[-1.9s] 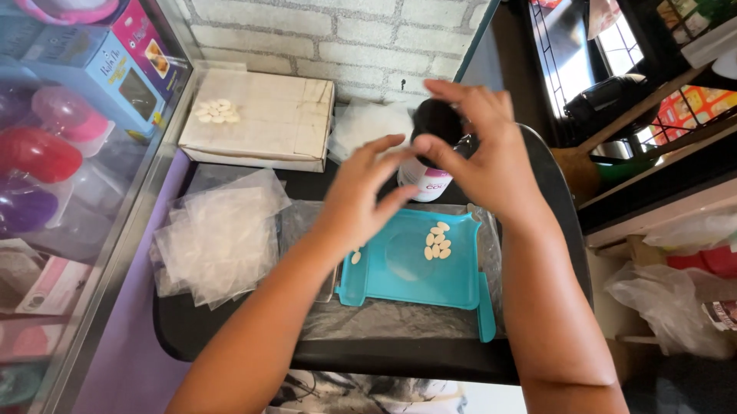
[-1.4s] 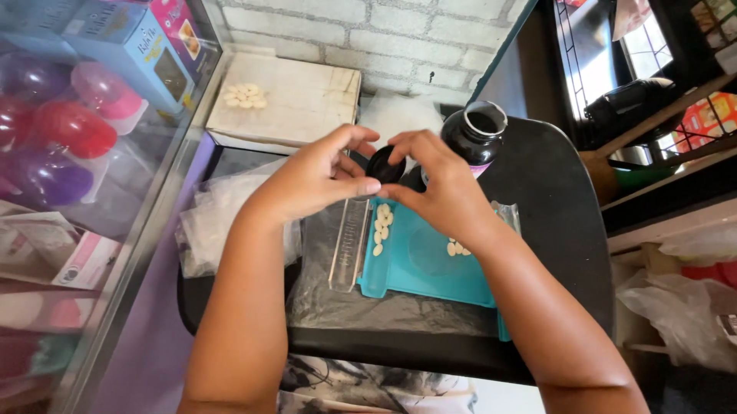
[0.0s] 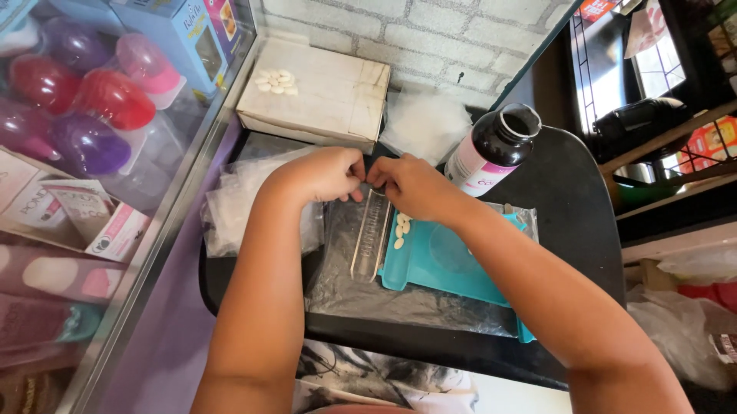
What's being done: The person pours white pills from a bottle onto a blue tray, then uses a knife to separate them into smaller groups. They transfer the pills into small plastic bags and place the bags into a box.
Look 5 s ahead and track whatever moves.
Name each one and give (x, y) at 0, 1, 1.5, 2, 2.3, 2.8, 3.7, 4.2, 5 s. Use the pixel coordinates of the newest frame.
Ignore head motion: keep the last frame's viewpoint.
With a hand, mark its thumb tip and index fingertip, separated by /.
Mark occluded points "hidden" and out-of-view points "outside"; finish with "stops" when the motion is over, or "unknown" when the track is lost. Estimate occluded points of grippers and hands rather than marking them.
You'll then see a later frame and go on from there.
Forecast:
black bottle cap: (372, 166) (404, 171) stops
blue pill counting tray: (443, 255) (452, 255) (453, 255) (448, 250) (445, 251) (432, 247) (421, 224) (424, 247) (413, 250)
knife with teal handle: (524, 330) (524, 330) (524, 330) (524, 330) (524, 330) (524, 330) (524, 330) (524, 330) (540, 270)
left hand: (354, 182)/(358, 182) (383, 194)/(387, 191) (392, 205)/(393, 199) (403, 212)/(392, 188) (407, 215)/(395, 191) (408, 206)/(393, 191) (430, 258)/(418, 189) (417, 270)/(410, 211) (408, 262)/(402, 217)
right hand: (393, 186)/(373, 180) (440, 212)/(416, 184) (457, 231)/(424, 192) (517, 213)/(509, 202) (515, 216)/(509, 209) (507, 214)/(504, 214) (510, 209)/(492, 214) (514, 225)/(507, 240) (517, 248)/(534, 256)

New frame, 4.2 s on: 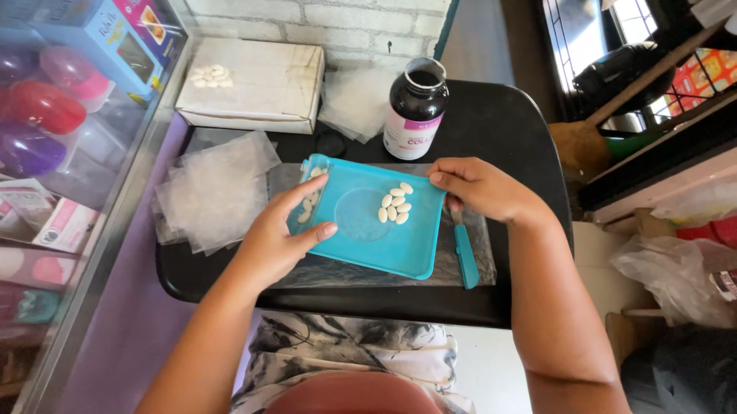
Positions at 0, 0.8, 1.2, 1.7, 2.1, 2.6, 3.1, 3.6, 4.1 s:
blue pill counting tray: (371, 216) (370, 219) (368, 221) (368, 219) (357, 194) (333, 104) (336, 91) stops
knife with teal handle: (462, 236) (462, 220) (470, 222) (471, 228) (509, 137) outside (495, 46) (493, 53) (502, 52)
left hand: (335, 230)/(323, 176) (338, 228)/(328, 186) (337, 230)/(326, 188) (338, 228)/(327, 188) (316, 202)/(307, 156) (286, 108)/(280, 56) (283, 87)/(284, 46) (286, 87)/(292, 46) (284, 90)/(290, 48)
right hand: (431, 179)/(429, 195) (452, 204)/(470, 210) (465, 201)/(476, 210) (466, 235)/(475, 219) (508, 163)/(509, 143) (524, 37)/outside (522, 79)/(520, 49) (522, 83)/(521, 59) (531, 83)/(532, 56)

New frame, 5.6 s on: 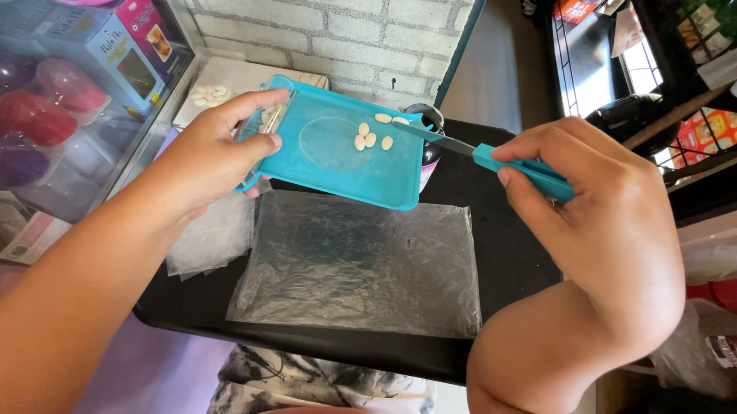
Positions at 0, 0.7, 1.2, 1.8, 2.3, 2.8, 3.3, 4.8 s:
knife with teal handle: (480, 153) (494, 149) (451, 151) (488, 150) (474, 170) (481, 157) (450, 179) (443, 153)
right hand: (509, 174)/(508, 150) (519, 168)/(521, 149) (479, 173)/(479, 150) (514, 168)/(515, 148) (505, 194)/(500, 171) (508, 179)/(507, 160) (484, 203)/(480, 180) (471, 175)/(470, 155)

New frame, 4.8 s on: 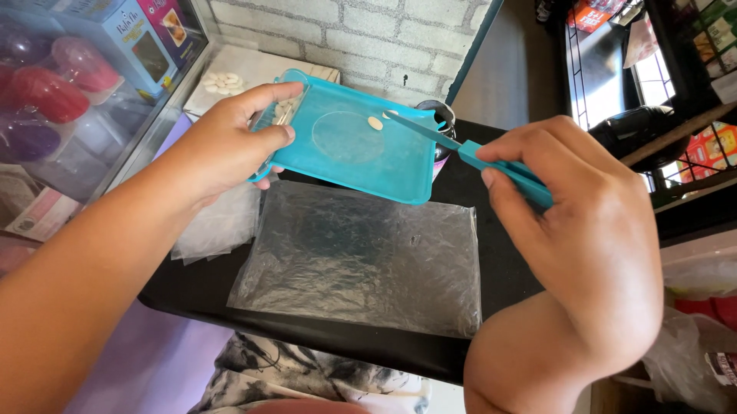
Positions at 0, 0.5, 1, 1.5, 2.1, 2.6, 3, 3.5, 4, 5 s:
blue pill counting tray: (351, 137) (350, 137) (348, 137) (351, 136) (352, 136) (351, 136) (354, 143) (337, 211) (352, 270) (371, 274)
knife with teal handle: (466, 151) (486, 150) (462, 164) (486, 157) (464, 148) (504, 151) (425, 151) (405, 158) (428, 258) (426, 277)
left hand: (293, 135)/(303, 90) (291, 135)/(303, 92) (292, 135)/(303, 93) (293, 134)/(304, 92) (293, 134)/(304, 92) (292, 134)/(304, 92) (297, 141)/(308, 96) (286, 204)/(299, 150) (307, 262)/(315, 217) (338, 270)/(342, 233)
right hand: (493, 174)/(494, 154) (509, 169)/(509, 150) (494, 190)/(493, 165) (509, 177)/(510, 157) (484, 168)/(488, 152) (526, 171)/(530, 150) (452, 168)/(462, 125) (434, 200)/(444, 186) (436, 302)/(449, 281) (434, 308)/(440, 292)

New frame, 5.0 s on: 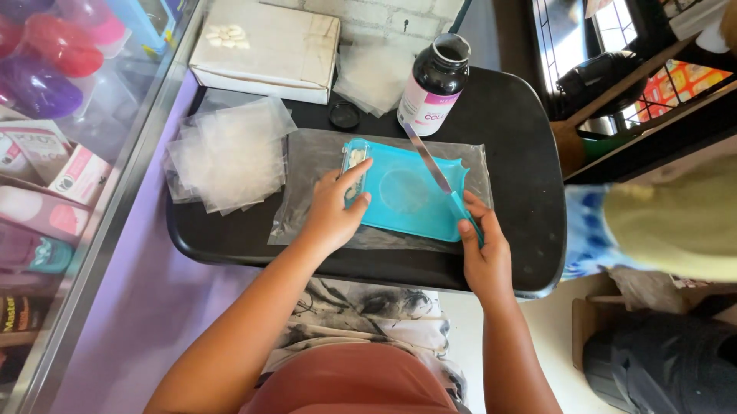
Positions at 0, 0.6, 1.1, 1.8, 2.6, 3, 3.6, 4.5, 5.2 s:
knife with teal handle: (451, 195) (449, 190) (445, 194) (449, 187) (331, 184) (308, 190) (311, 194) (311, 193) (327, 140)
left hand: (367, 198)/(370, 163) (369, 200)/(369, 162) (371, 200)/(365, 161) (374, 199)/(358, 163) (317, 195)/(303, 159) (300, 204)/(298, 187) (284, 214)/(296, 195) (291, 205)/(295, 192) (333, 120)/(335, 107)
right hand: (461, 220)/(463, 210) (461, 215)/(464, 205) (455, 218)/(458, 210) (459, 213)/(465, 203) (336, 230)/(336, 197) (291, 254)/(295, 214) (301, 255)/(288, 216) (318, 245)/(301, 211) (368, 125)/(358, 112)

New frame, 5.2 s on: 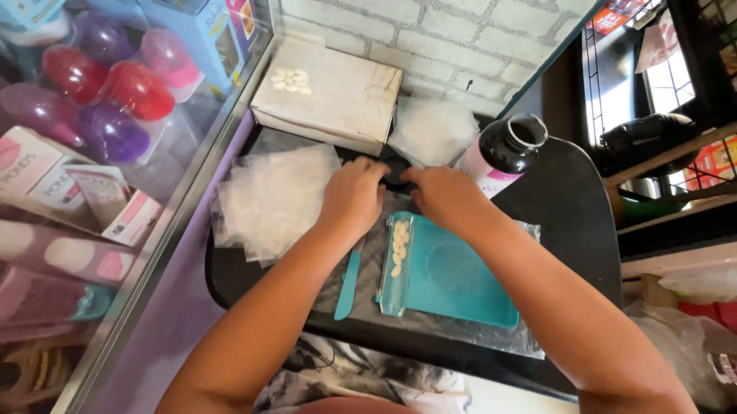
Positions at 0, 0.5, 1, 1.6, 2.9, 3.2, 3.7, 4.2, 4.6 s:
black bottle cap: (395, 175) (394, 176) (450, 152) (539, 130) (527, 131) (526, 129) (509, 125) stops
left hand: (380, 186)/(385, 174) (379, 192)/(388, 178) (435, 179)/(432, 165) (523, 176)/(509, 94) (526, 173)/(498, 89) (526, 171)/(497, 87) (510, 172)/(487, 89) (287, 206)/(277, 204) (243, 237)/(230, 223)
right hand: (417, 195)/(406, 179) (412, 192)/(408, 183) (451, 182)/(456, 163) (537, 150)/(547, 100) (534, 138)/(552, 83) (534, 141)/(553, 78) (512, 133)/(531, 82) (386, 218)/(397, 210) (285, 240)/(275, 217)

